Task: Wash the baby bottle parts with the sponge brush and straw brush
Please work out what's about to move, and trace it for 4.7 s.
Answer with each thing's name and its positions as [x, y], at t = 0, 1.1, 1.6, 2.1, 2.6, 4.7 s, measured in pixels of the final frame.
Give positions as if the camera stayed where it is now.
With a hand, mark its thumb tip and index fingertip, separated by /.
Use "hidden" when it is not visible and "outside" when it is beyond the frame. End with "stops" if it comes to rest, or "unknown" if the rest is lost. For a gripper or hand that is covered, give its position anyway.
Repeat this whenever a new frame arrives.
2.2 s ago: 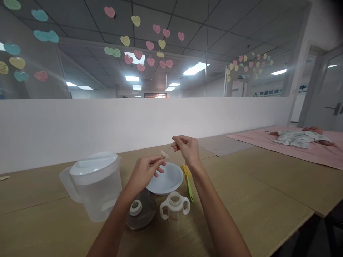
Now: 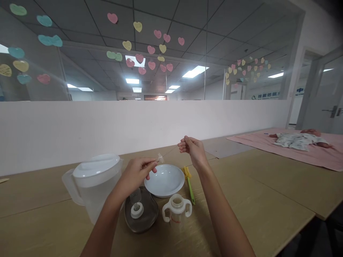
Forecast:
clear bottle straw with white weight: [155, 161] [156, 169] [154, 169] [142, 168] [148, 169] [172, 168]
thin wire straw brush: [173, 149] [172, 155] [169, 155] [168, 161] [166, 174] [164, 184]
left hand: [158, 162]/[159, 170] [158, 164]/[160, 170] [155, 165]/[157, 173] [142, 160]/[143, 163] [149, 161]/[150, 162] [137, 205]/[137, 202]
right hand: [184, 135]/[182, 142] [181, 143]/[179, 147] [177, 141]/[175, 146] [171, 143]/[168, 148] [176, 160]/[175, 158] [170, 164]/[169, 167]

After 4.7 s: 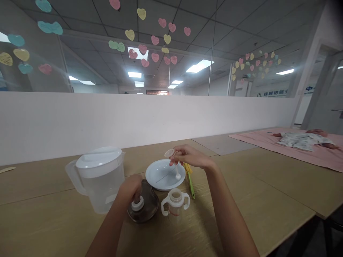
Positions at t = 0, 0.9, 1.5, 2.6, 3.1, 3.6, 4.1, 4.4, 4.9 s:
white bottle collar with nipple: [138, 203] [164, 156] [170, 148] [175, 191] [174, 192] [172, 190] [172, 190] stops
clear bottle straw with white weight: [174, 162] [178, 195] [178, 195] hidden hidden hidden hidden hidden hidden
left hand: [138, 197]/[138, 194] [162, 155]/[164, 150] [156, 154]/[159, 160] [178, 195]/[175, 182] [174, 201]/[181, 171] [170, 198]/[181, 169] [170, 195]/[179, 170] [173, 194]/[177, 172] [167, 196]/[179, 172]
right hand: [172, 159]/[171, 161] [162, 166]/[156, 149] [160, 154]/[162, 145] [168, 197]/[172, 186] [168, 201]/[174, 176] [166, 198]/[173, 186] [165, 199]/[175, 186] [165, 199]/[175, 182] [166, 198]/[173, 181]

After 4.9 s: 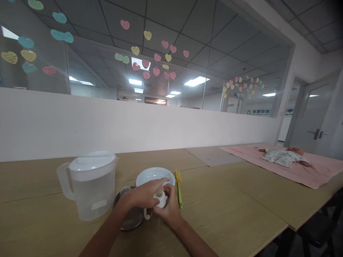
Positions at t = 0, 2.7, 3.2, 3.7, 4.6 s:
clear bottle cap: [125, 192] hidden hidden hidden [160, 189]

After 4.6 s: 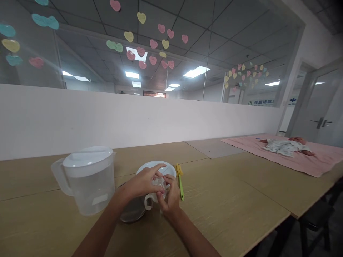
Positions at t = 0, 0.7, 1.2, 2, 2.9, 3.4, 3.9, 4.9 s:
clear bottle cap: [159, 183] [158, 184] [161, 185] [152, 176] hidden hidden hidden hidden
left hand: [164, 191]/[168, 167] [156, 185]/[158, 173] [157, 191]/[166, 190] [148, 181]/[158, 168] [154, 194]/[164, 182] [154, 193]/[159, 189] [152, 195]/[160, 177] [160, 172]/[151, 182]
right hand: [159, 193]/[165, 178] [155, 197]/[162, 176] [155, 197]/[160, 176] [153, 196]/[163, 174] [154, 197]/[162, 175] [153, 197]/[161, 176] [150, 202]/[159, 177] [149, 198]/[160, 176]

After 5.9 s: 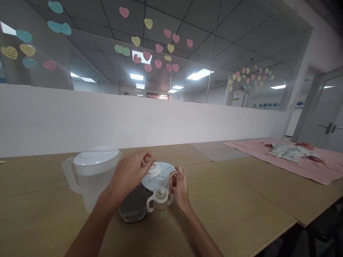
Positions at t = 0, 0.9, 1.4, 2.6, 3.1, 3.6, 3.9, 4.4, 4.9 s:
clear plastic pitcher with white lid: [96, 178] [96, 178] [96, 178] [96, 178] [100, 179] [107, 171] [117, 160] [120, 158] [120, 157]
white bottle collar with nipple: [153, 169] [155, 173] [175, 184] [173, 181] [172, 182] [165, 183] stops
clear bottle straw with white weight: hidden [166, 177] hidden [158, 178] stops
left hand: [153, 158]/[151, 163] [155, 164]/[156, 166] [175, 182]/[178, 181] [125, 150]/[126, 149] [85, 151]/[78, 154] [101, 148]/[94, 143] [130, 149]/[125, 137] [138, 152]/[135, 139] [139, 151]/[135, 139]

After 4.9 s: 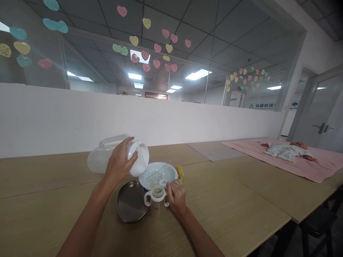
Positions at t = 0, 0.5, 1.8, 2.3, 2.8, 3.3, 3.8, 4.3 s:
clear plastic pitcher with white lid: [117, 157] [117, 157] [132, 167] [133, 165] [109, 166] [105, 173] [99, 175] [99, 175]
left hand: [137, 151]/[133, 139] [136, 151]/[133, 138] [142, 153]/[141, 139] [151, 160]/[155, 145] [102, 141]/[80, 134] [95, 148]/[71, 150] [88, 149]/[65, 150] [157, 181]/[156, 185]
right hand: [168, 185]/[169, 195] [168, 184]/[169, 195] [168, 183]/[169, 194] [167, 183]/[168, 194] [168, 183]/[169, 194] [168, 183]/[169, 193] [179, 176]/[177, 179] [181, 184]/[179, 185]

